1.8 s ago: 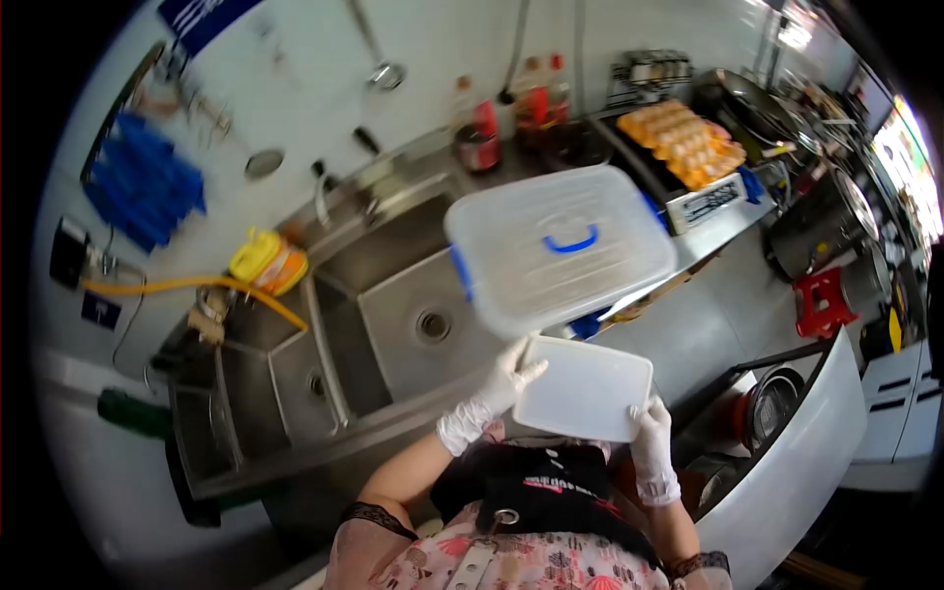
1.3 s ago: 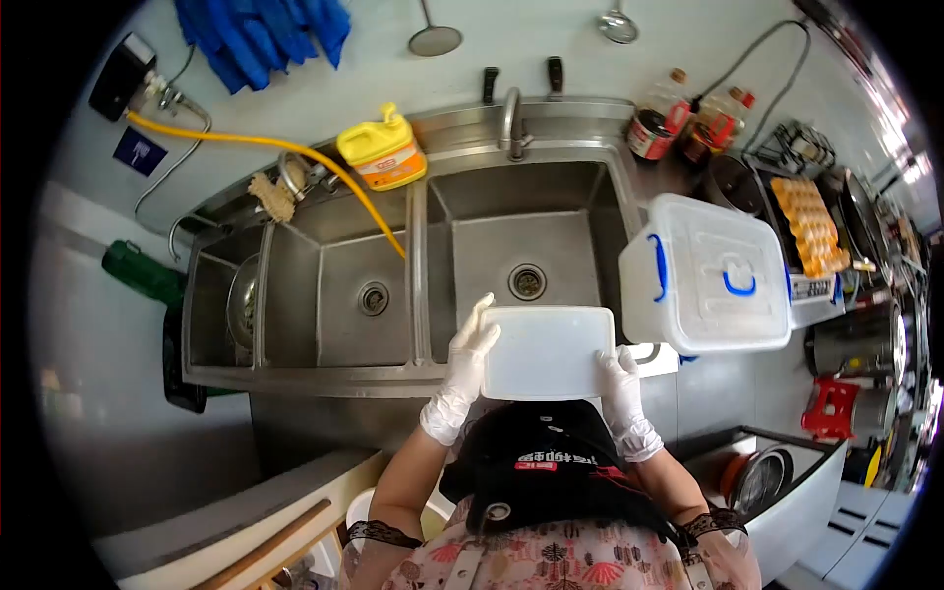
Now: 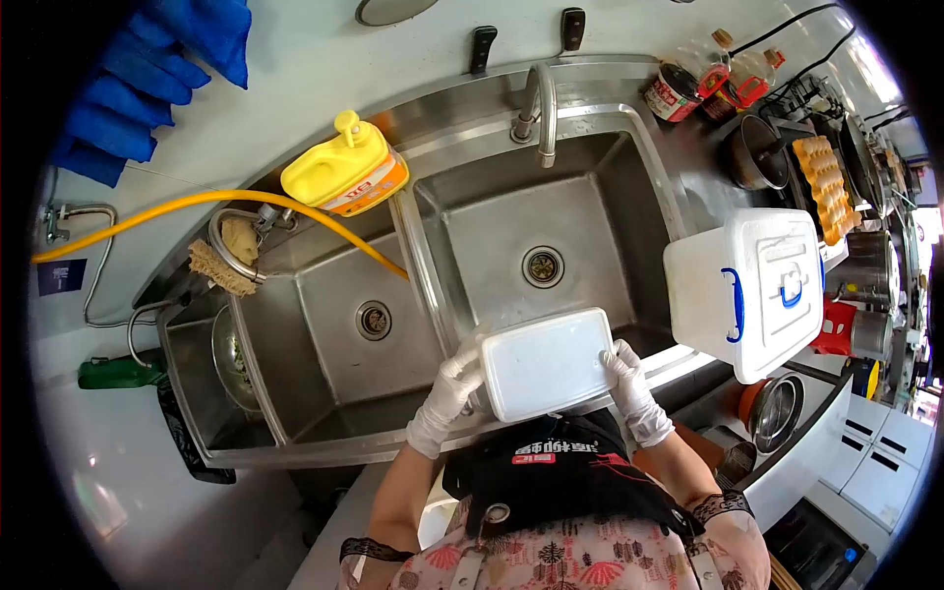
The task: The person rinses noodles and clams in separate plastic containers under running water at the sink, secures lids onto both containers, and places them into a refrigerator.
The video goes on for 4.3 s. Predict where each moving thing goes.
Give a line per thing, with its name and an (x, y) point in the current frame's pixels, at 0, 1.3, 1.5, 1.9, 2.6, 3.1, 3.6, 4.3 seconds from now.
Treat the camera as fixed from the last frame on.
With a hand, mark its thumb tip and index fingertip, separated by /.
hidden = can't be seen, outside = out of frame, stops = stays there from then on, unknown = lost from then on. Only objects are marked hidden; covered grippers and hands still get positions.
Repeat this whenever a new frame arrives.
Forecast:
white rectangular plastic lid: (547, 363) (558, 330) (567, 357) (541, 340) (532, 336) (533, 339) (530, 338) (533, 322)
small plastic container of clams: (547, 369) (553, 325) (542, 305) (542, 305) (536, 332) stops
left hand: (490, 367)/(494, 338) (504, 325)/(506, 310) (504, 323)/(505, 309) (502, 323)/(503, 312) (498, 337)/(489, 322) (497, 335)/(488, 323) (503, 332)/(497, 323) (517, 334)/(495, 315)
right hand: (605, 352)/(610, 358) (624, 317)/(621, 315) (625, 333)/(621, 330) (601, 327)/(596, 326) (586, 331)/(583, 330) (586, 334)/(583, 336) (583, 336)/(576, 338) (572, 329)/(566, 330)

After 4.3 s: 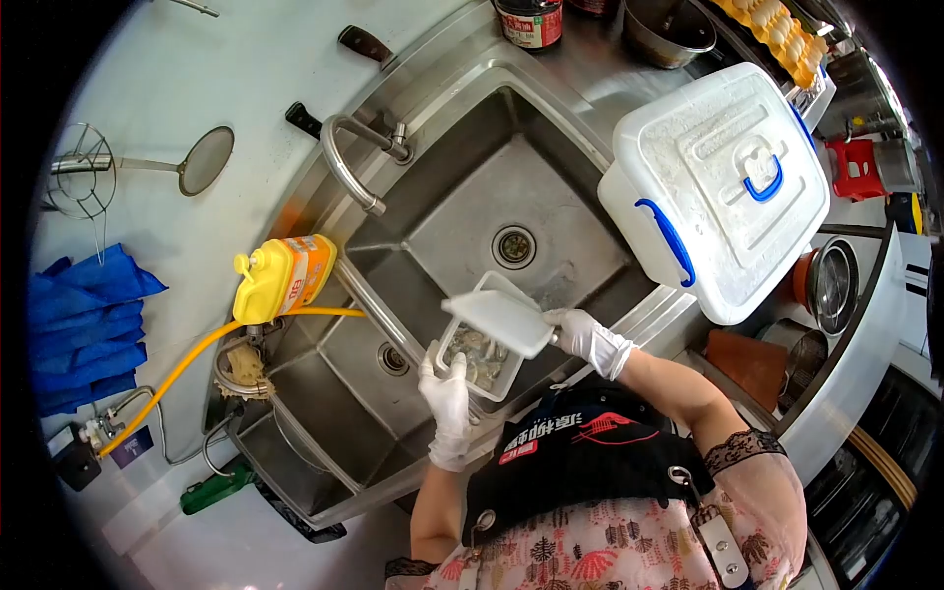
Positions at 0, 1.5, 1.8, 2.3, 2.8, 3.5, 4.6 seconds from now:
white rectangular plastic lid: (500, 320) (505, 286) (507, 285) (507, 284) (490, 286) (517, 205) (513, 227)
small plastic container of clams: (484, 345) (481, 323) (481, 322) (482, 319) (469, 318) (449, 304) (425, 263)
left hand: (461, 354)/(441, 341) (470, 347)/(433, 332) (467, 344)/(435, 329) (466, 342)/(434, 326) (449, 341)/(422, 325) (399, 338)/(401, 322) (375, 298)/(380, 285)
right hand: (542, 311)/(537, 313) (526, 327)/(516, 327) (528, 327)/(516, 326) (525, 323)/(516, 322) (512, 315)/(504, 320) (505, 115)/(506, 120) (464, 183)/(468, 176)

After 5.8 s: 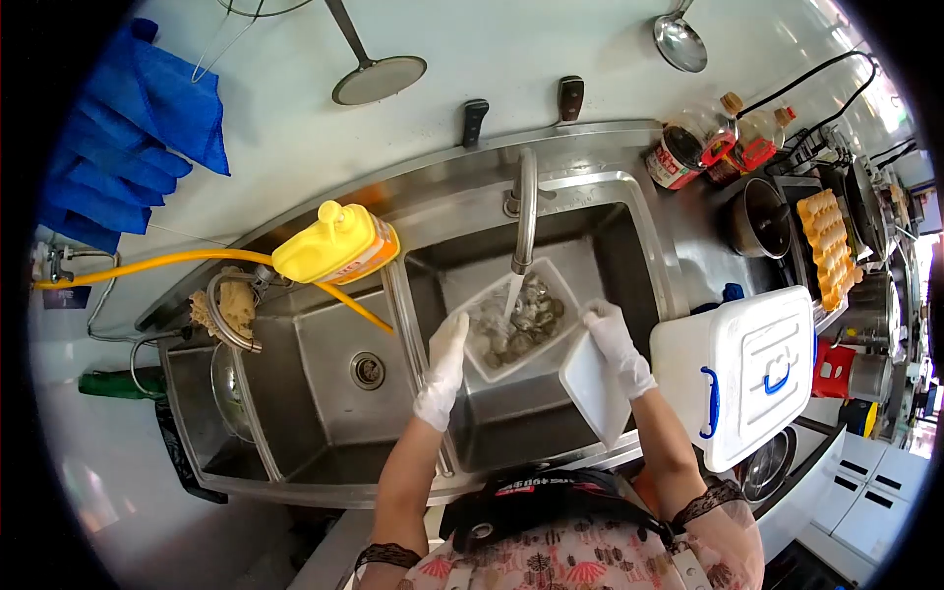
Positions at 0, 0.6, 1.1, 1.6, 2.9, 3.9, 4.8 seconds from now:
white rectangular plastic lid: (596, 383) (597, 371) (595, 385) (589, 400) (476, 398) (483, 385) (509, 377)
small plastic container of clams: (515, 319) (529, 294) (517, 310) (507, 334) (499, 406) (483, 414) (501, 404)
left hand: (456, 315)/(462, 311) (468, 290)/(476, 292) (466, 302)/(471, 301) (455, 332)/(459, 326) (450, 413)/(448, 399) (465, 397)/(442, 386) (490, 389)/(452, 370)
right hand: (579, 316)/(576, 319) (592, 297)/(592, 298) (588, 311)/(587, 314) (574, 328)/(575, 332) (532, 396)/(527, 398) (511, 403)/(503, 407) (513, 403)/(507, 404)

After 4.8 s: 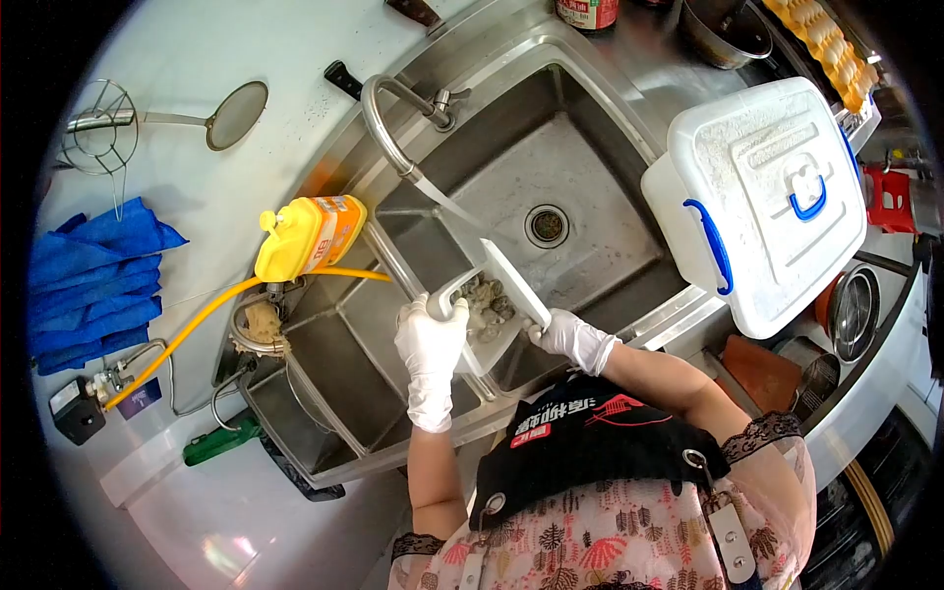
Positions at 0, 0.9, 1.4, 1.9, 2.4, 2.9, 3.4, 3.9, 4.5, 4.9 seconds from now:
white rectangular plastic lid: (515, 283) (518, 286) (528, 305) (555, 185) (550, 80) (530, 70) (528, 87) (524, 111) (512, 129) (530, 174)
small plastic container of clams: (481, 314) (488, 309) (471, 275) (458, 235) (480, 221) (462, 243) (453, 258) (452, 261) (448, 267) (439, 284)
curved steel faucet with lever: (391, 121) (391, 121) (391, 121) (391, 121) (407, 116) (411, 116) (399, 125) (414, 122) (412, 125) (397, 124)
left hand: (459, 303)/(422, 298) (459, 297)/(425, 289) (446, 317)/(452, 300) (436, 277)/(441, 259) (442, 256)/(449, 245) (429, 279)/(431, 263) (419, 298)/(420, 279) (415, 302)/(416, 286) (414, 309)/(416, 293) (408, 327)/(412, 309)
right hand: (527, 308)/(521, 311) (527, 306)/(519, 307) (558, 223)/(552, 231) (512, 113)/(519, 102) (470, 94)/(442, 81) (461, 84)/(446, 85) (452, 90)/(453, 84) (448, 93)/(441, 89) (434, 91)/(446, 94) (496, 87)/(511, 112)

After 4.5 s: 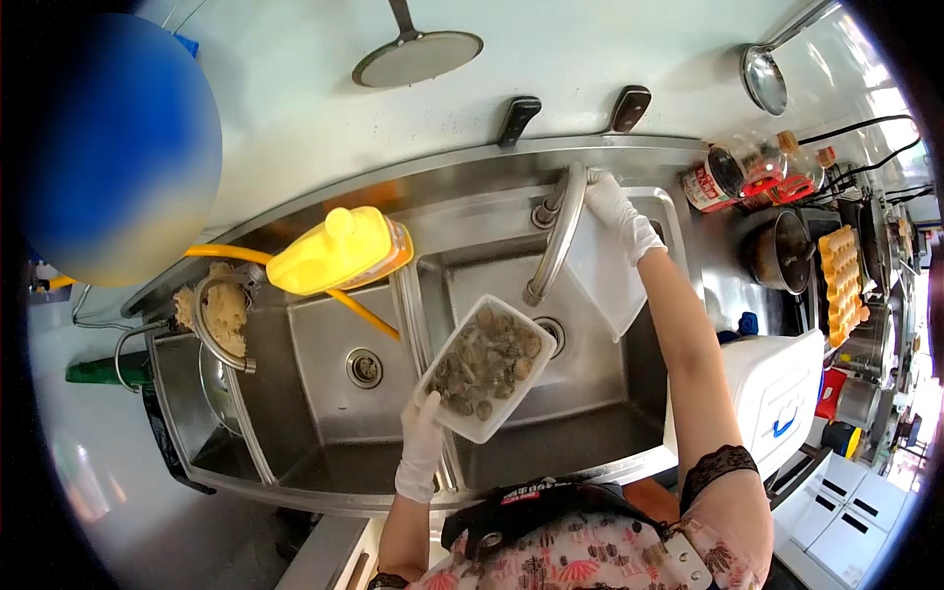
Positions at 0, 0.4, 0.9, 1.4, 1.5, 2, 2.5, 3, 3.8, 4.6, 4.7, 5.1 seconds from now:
white rectangular plastic lid: (606, 268) (604, 320) (580, 382) (544, 449) (538, 459) (541, 471) (541, 495) (598, 554) (751, 566) (805, 445) (799, 441) (794, 436)
small plastic container of clams: (487, 367) (479, 386) (496, 412) (534, 449) (533, 463) (536, 476) (539, 500) (594, 557) (748, 568) (801, 449) (796, 445) (791, 441)
large lidded storage box with blue handle: (764, 398) (764, 398) (764, 398) (764, 398) (764, 398) (764, 398) (764, 398) (764, 398) (764, 398) (764, 398) (764, 398) (776, 415)
left hand: (436, 396)/(435, 375) (429, 416)/(432, 395) (455, 437)/(457, 414) (475, 461)/(480, 437) (474, 459)/(481, 437) (449, 491)/(482, 458) (492, 504)/(492, 475) (570, 558)/(574, 531) (750, 563)/(750, 545) (808, 460)/(797, 433) (802, 459)/(787, 433) (799, 456)/(779, 433)
right hand: (561, 184)/(565, 191) (630, 232)/(618, 255) (654, 325)/(617, 329) (618, 411)/(615, 422) (614, 427)/(605, 425) (615, 441)/(592, 430) (610, 490)/(600, 461) (642, 555)/(637, 530) (761, 583)/(757, 563) (831, 453)/(819, 433) (837, 429)/(827, 416) (830, 409)/(819, 383)

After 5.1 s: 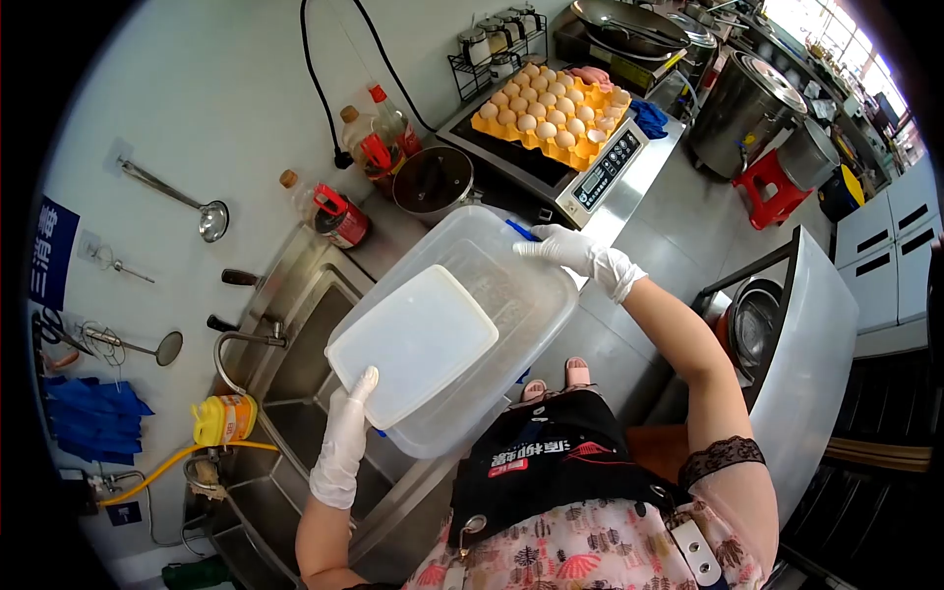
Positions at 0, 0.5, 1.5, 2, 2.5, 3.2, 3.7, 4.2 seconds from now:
white rectangular plastic lid: (411, 345) (413, 343) (412, 343) (411, 344) (411, 346) (438, 346) (656, 249) (774, 186)
small plastic container of clams: (411, 353) (413, 349) (412, 350) (411, 351) (412, 353) (437, 353) (654, 254) (772, 190)
large lidded storage box with blue handle: (457, 327) (464, 321) (464, 321) (464, 321) (458, 322) (515, 322) (724, 268) (808, 218)
left hand: (369, 369)/(379, 361) (371, 365)/(378, 359) (371, 367)/(373, 362) (370, 367)/(371, 363) (373, 380)/(326, 368) (382, 375)/(381, 349) (625, 239)/(603, 221) (762, 161)/(745, 155)
right hand: (515, 253)/(519, 237) (600, 268)/(570, 234) (578, 289)/(567, 288) (616, 281)/(609, 283) (513, 251)/(520, 236) (591, 265)/(589, 265) (782, 263)/(768, 266) (846, 244)/(836, 248)

